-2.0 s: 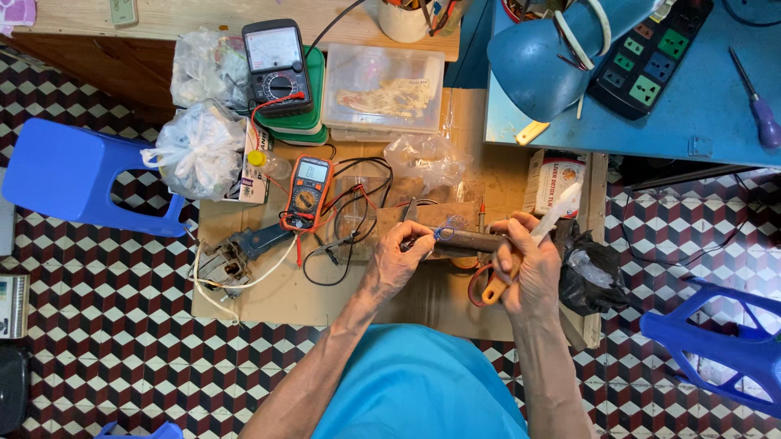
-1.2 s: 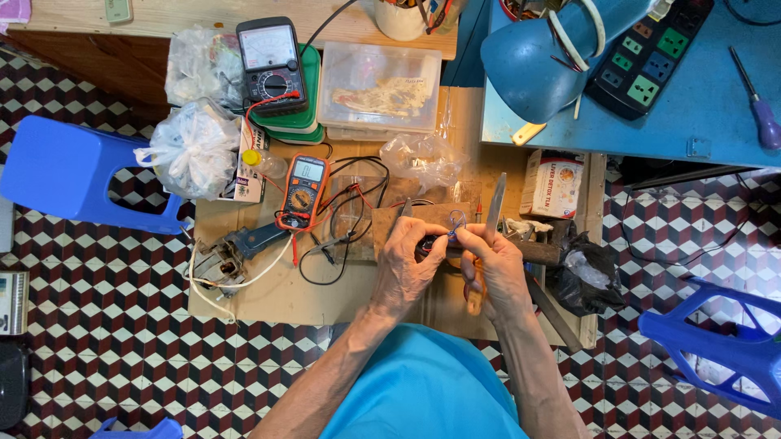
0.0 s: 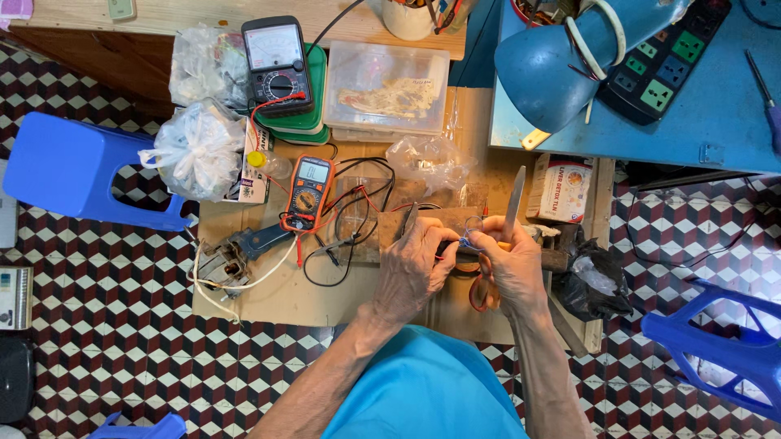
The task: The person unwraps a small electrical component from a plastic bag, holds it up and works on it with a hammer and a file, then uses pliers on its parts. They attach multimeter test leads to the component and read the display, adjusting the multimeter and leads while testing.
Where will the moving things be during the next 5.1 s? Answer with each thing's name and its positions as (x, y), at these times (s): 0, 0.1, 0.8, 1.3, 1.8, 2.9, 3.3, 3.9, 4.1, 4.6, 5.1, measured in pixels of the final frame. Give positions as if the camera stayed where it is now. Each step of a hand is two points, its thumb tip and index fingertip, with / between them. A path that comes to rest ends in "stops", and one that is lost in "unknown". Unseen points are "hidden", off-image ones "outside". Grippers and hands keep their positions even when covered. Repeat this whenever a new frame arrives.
small black switch with blue wire: (449, 249) (450, 249) (427, 246) (435, 251) (427, 247) (442, 251) (439, 252) (432, 252) (429, 255) (430, 248) (418, 239)
knife with orange handle: (504, 238) (500, 235) (531, 258) (483, 241) (485, 246) (461, 251) (479, 249) (467, 243) (459, 244) (475, 244) (496, 236)
left hand: (457, 245)/(451, 237) (457, 247)/(452, 238) (440, 243)/(435, 236) (447, 250)/(440, 241) (441, 243)/(438, 240) (450, 253)/(444, 249) (436, 237)/(438, 241) (434, 237)/(434, 242) (434, 245)/(434, 246) (434, 247)/(429, 238) (433, 238)/(428, 230)
right hand: (475, 234)/(478, 230) (474, 237)/(473, 230) (486, 245)/(486, 240) (458, 246)/(456, 245) (462, 249)/(457, 246) (461, 260)/(463, 248) (456, 247)/(452, 250) (444, 249)/(441, 249) (441, 253)/(440, 254) (453, 247)/(451, 249) (471, 236)/(468, 235)

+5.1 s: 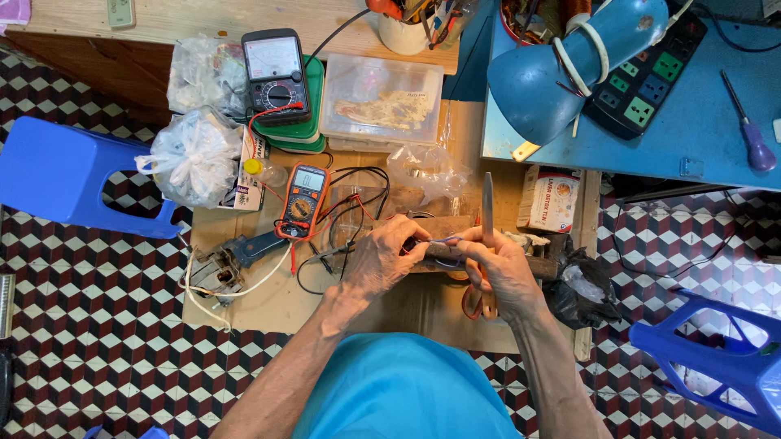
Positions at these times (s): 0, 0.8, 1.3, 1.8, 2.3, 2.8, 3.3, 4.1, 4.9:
small black switch with blue wire: (412, 246) (383, 264) (362, 259) (375, 242) (402, 245) (396, 244) (425, 271) (402, 285) (415, 246)
knife with orange handle: (488, 244) (520, 269) (468, 251) (481, 294) (457, 353) (454, 331) hidden hidden (437, 281)
hammer with dark handle: (469, 256) (469, 256) (467, 254) (455, 289) (525, 361) stops
left hand: (427, 246)/(422, 238) (400, 269)/(396, 262) (352, 242)/(364, 247) (388, 233)/(388, 237) (417, 240)/(410, 240) (413, 237)/(407, 237) (443, 264)/(435, 264) (425, 300)/(423, 290) (426, 247)/(426, 232)
right hand: (464, 244)/(461, 243) (502, 252)/(495, 267) (458, 259)/(463, 241) (466, 303)/(482, 293) (449, 359)/(459, 336) (445, 339)/(450, 321) (455, 319)/(462, 337) (510, 283)/(500, 286) (435, 296)/(462, 278)

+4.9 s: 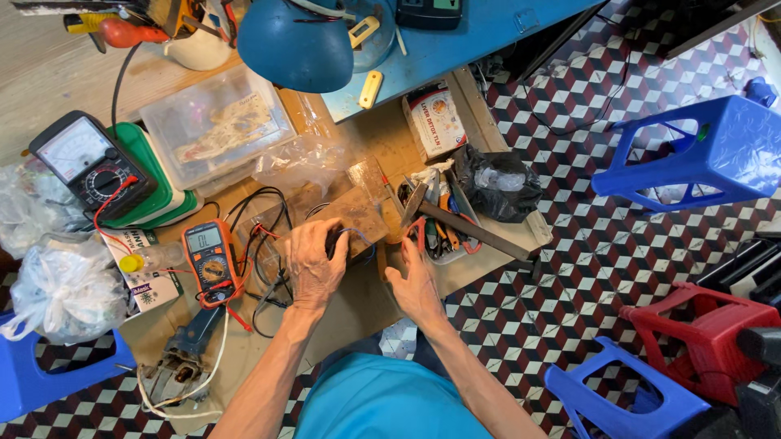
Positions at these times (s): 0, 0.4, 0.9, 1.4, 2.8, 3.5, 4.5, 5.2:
small black switch with blue wire: (333, 240) (323, 252) stops
hammer with dark handle: (521, 266) (521, 266) (521, 266) (521, 266) (584, 287) (492, 193) stops
hammer with brown wooden handle: (461, 226) (461, 226) (461, 226) (461, 226) (461, 226) (461, 226) (449, 225) (490, 208)
black plastic bag: (498, 184) (498, 184) (498, 184) (498, 184) (492, 186) (443, 133) (375, 131) (375, 131)
left hand: (345, 235)/(336, 222) (388, 243)/(391, 227) (535, 323)/(531, 295) (499, 299)/(483, 279) (463, 184)/(468, 178) (440, 135)/(433, 125) (381, 162)/(361, 151) (412, 262)/(397, 258)
right hand: (390, 269)/(406, 238) (460, 315)/(457, 323) (542, 332)/(534, 328) (513, 266)/(506, 276) (574, 288)/(582, 287) (495, 221)/(504, 200) (483, 259)/(488, 251) (500, 250)/(509, 245)

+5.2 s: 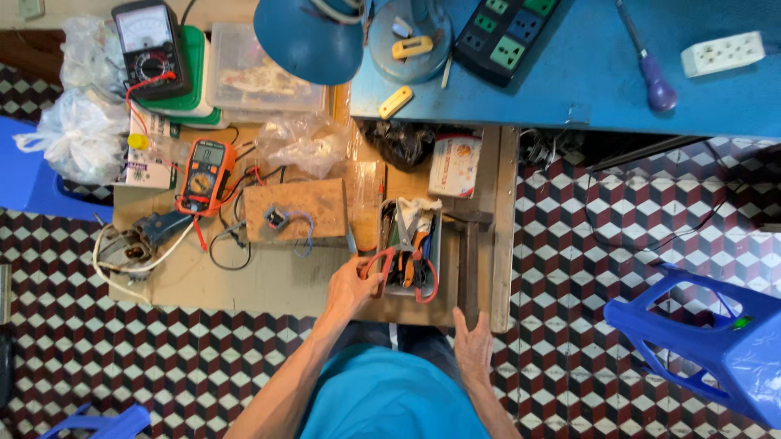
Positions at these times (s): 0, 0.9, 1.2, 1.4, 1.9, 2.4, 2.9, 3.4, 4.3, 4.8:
hammer with brown wooden handle: (465, 268) (456, 252) stops
red-handled scissors: (403, 259) (411, 256) (409, 262) (398, 254) (397, 259) (331, 193) (551, 134) (566, 69) stops
crumpled white tissue: (416, 213) (416, 213) (416, 213) (416, 213) (416, 213) (416, 213) (416, 213) (416, 213) (407, 217) (398, 214)
left hand: (374, 275)/(366, 264) (387, 265)/(393, 264) (383, 266)/(393, 269) (373, 266)/(387, 261) (375, 269)/(391, 263) (324, 228)/(335, 216) (356, 240)/(363, 223) (343, 254)/(349, 241) (296, 252)/(298, 235) (300, 234)/(283, 206)
right hand: (457, 311)/(471, 312) (426, 279)/(440, 263) (436, 282)/(439, 272) (410, 281)/(417, 261) (400, 284)/(426, 263) (342, 221)/(357, 189) (552, 157)/(581, 132) (417, 252)/(437, 248) (411, 246)/(417, 247) (404, 236)/(410, 235)

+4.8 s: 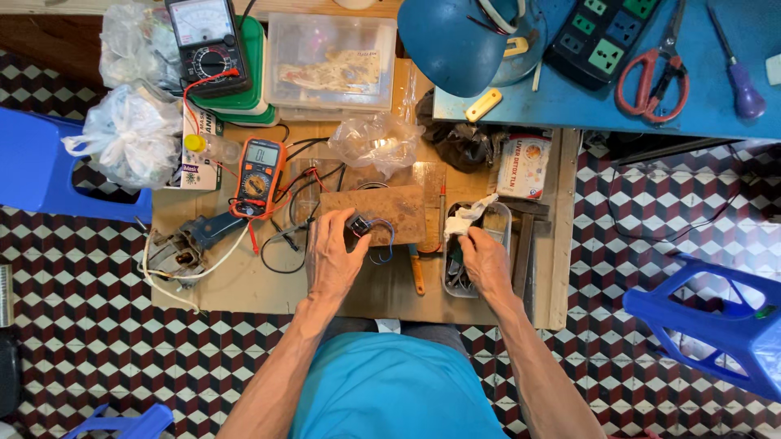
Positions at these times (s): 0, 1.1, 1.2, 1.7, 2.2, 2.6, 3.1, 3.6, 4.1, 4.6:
small black switch with blue wire: (358, 226) (354, 224) (356, 226) (350, 223) (350, 223) (350, 223) (350, 223) (350, 223) (361, 209) (374, 203)
crumpled white tissue: (465, 217) (469, 223) (471, 225) (363, 235) (330, 182) (381, 213) (380, 204) hidden hidden hidden
rectangular wooden block: (372, 216) (372, 216) (372, 216) (372, 216) (388, 225) (412, 268) (404, 243) (385, 208) (376, 203) (376, 203)
thin silvery wire: hidden hidden hidden (425, 312) (444, 298) (460, 343) (456, 321) (458, 294) (429, 294) (435, 275)
left hand: (366, 238)/(350, 210) (366, 235)/(355, 204) (368, 240)/(351, 199) (367, 244)/(375, 224) (332, 184)/(321, 170) (381, 216)/(384, 203) (344, 200)/(355, 191) (339, 214)/(328, 196) (374, 217)/(365, 189) (381, 216)/(376, 191)
right hand: (463, 237)/(467, 235) (461, 233)/(471, 221) (469, 230)/(475, 225) (388, 244)/(378, 240) (426, 237)/(424, 230) (453, 285)/(450, 275) (451, 261)/(446, 249) (452, 228)/(452, 227) (434, 286)/(436, 268) (435, 262)/(449, 237)

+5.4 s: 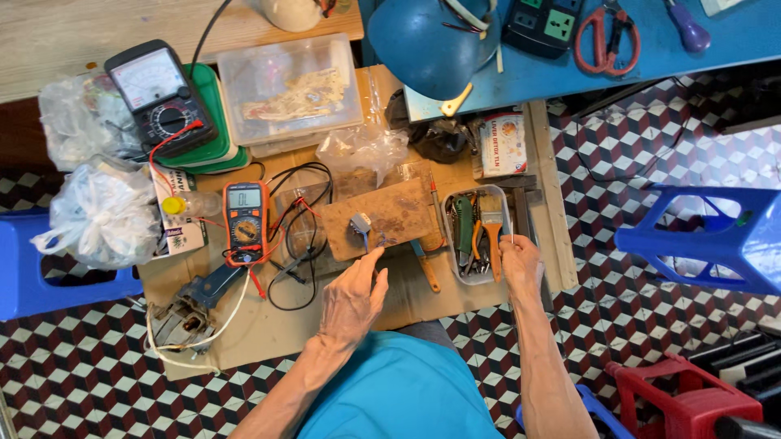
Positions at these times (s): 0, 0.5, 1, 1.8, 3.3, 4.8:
dark pliers with yellow grips: hidden hidden hidden (497, 220) (497, 220) (451, 209)
left hand: (381, 273)/(376, 246) (380, 256)/(378, 246) (380, 259)/(376, 253) (388, 261)/(387, 250) (404, 241)/(406, 231) (410, 214)/(412, 216)
right hand: (502, 241)/(501, 235) (483, 252)/(495, 255) (453, 243)/(470, 245) (492, 234)/(492, 227) (505, 239)/(513, 236) (453, 228)/(444, 217)

